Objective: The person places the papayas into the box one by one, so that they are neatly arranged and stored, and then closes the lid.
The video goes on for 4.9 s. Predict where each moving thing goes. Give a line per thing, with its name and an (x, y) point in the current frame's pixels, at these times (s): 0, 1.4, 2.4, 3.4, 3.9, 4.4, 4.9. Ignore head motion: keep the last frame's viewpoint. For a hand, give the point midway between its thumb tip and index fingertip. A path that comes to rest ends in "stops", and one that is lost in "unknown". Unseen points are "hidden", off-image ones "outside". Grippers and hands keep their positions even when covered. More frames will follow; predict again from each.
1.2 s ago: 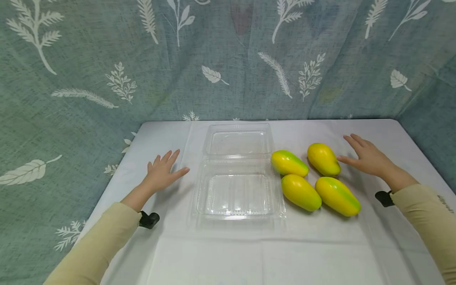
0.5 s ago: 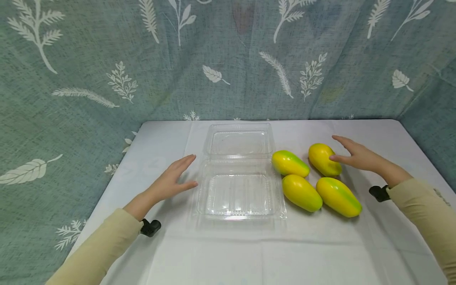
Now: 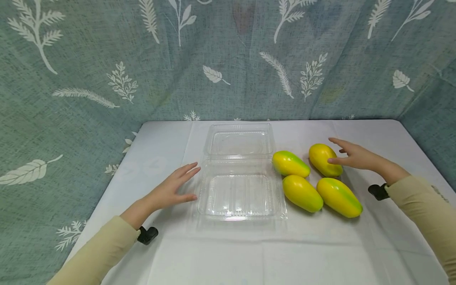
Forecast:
yellow-green papaya: (325, 160) (325, 159) (327, 155) (329, 144) (315, 144) (293, 151) (280, 158)
left hand: (191, 182) (191, 202) stops
right hand: (317, 149) (314, 156) (322, 150) (328, 137) (314, 138) (293, 145) (279, 153)

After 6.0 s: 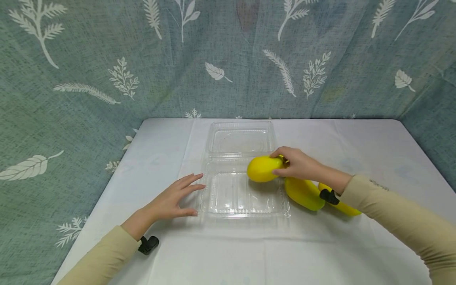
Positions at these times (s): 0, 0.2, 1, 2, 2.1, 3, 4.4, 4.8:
right hand: (263, 165) (262, 167) (257, 168) (258, 167) (258, 166) (284, 160) (325, 185) (326, 188)

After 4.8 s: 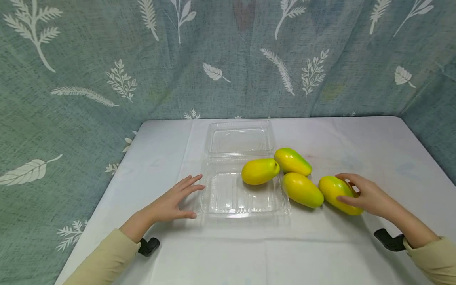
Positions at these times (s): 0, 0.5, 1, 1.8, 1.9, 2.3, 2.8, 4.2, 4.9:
yellow-green papaya: (341, 195) (340, 194) (340, 195) (349, 179) (350, 177) (348, 174) (337, 170) (294, 186) (278, 193)
right hand: (326, 187) (325, 188) (325, 187) (337, 170) (338, 168) (337, 166) (328, 165) (281, 184) (265, 194)

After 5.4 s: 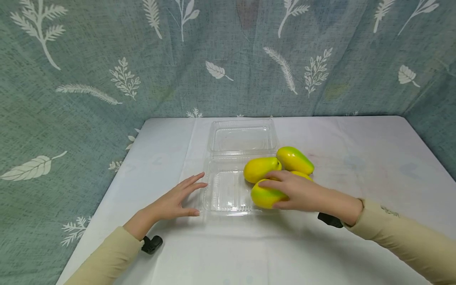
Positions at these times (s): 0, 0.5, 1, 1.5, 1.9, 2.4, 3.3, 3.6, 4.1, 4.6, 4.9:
yellow-green papaya: (302, 177) (302, 177) (302, 177) (302, 177) (302, 177) (302, 177) (302, 177) (302, 177) (302, 190) stops
right hand: (258, 196) (254, 197) (257, 198) (258, 198) (266, 192) (279, 184) (295, 185) (296, 187) stops

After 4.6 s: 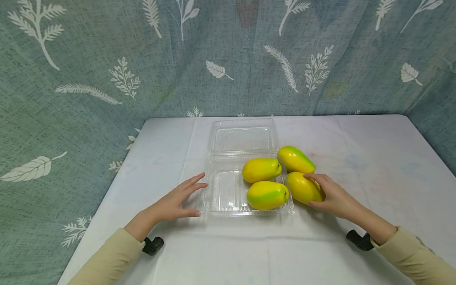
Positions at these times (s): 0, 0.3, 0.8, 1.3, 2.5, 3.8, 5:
yellow-green papaya: (306, 188) (307, 189) (310, 189) (314, 182) (305, 158) (269, 145) (239, 151)
right hand: (298, 189) (298, 188) (302, 188) (308, 181) (301, 156) (263, 144) (232, 150)

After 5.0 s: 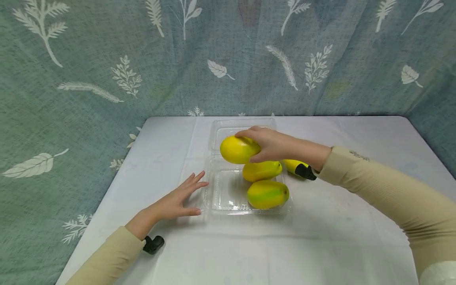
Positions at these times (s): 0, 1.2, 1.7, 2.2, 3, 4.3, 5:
yellow-green papaya: (241, 150) (227, 169) (225, 172) (228, 173) (230, 182) stops
right hand: (233, 149) (218, 168) (217, 170) (217, 167) (251, 141) (285, 156) (285, 156)

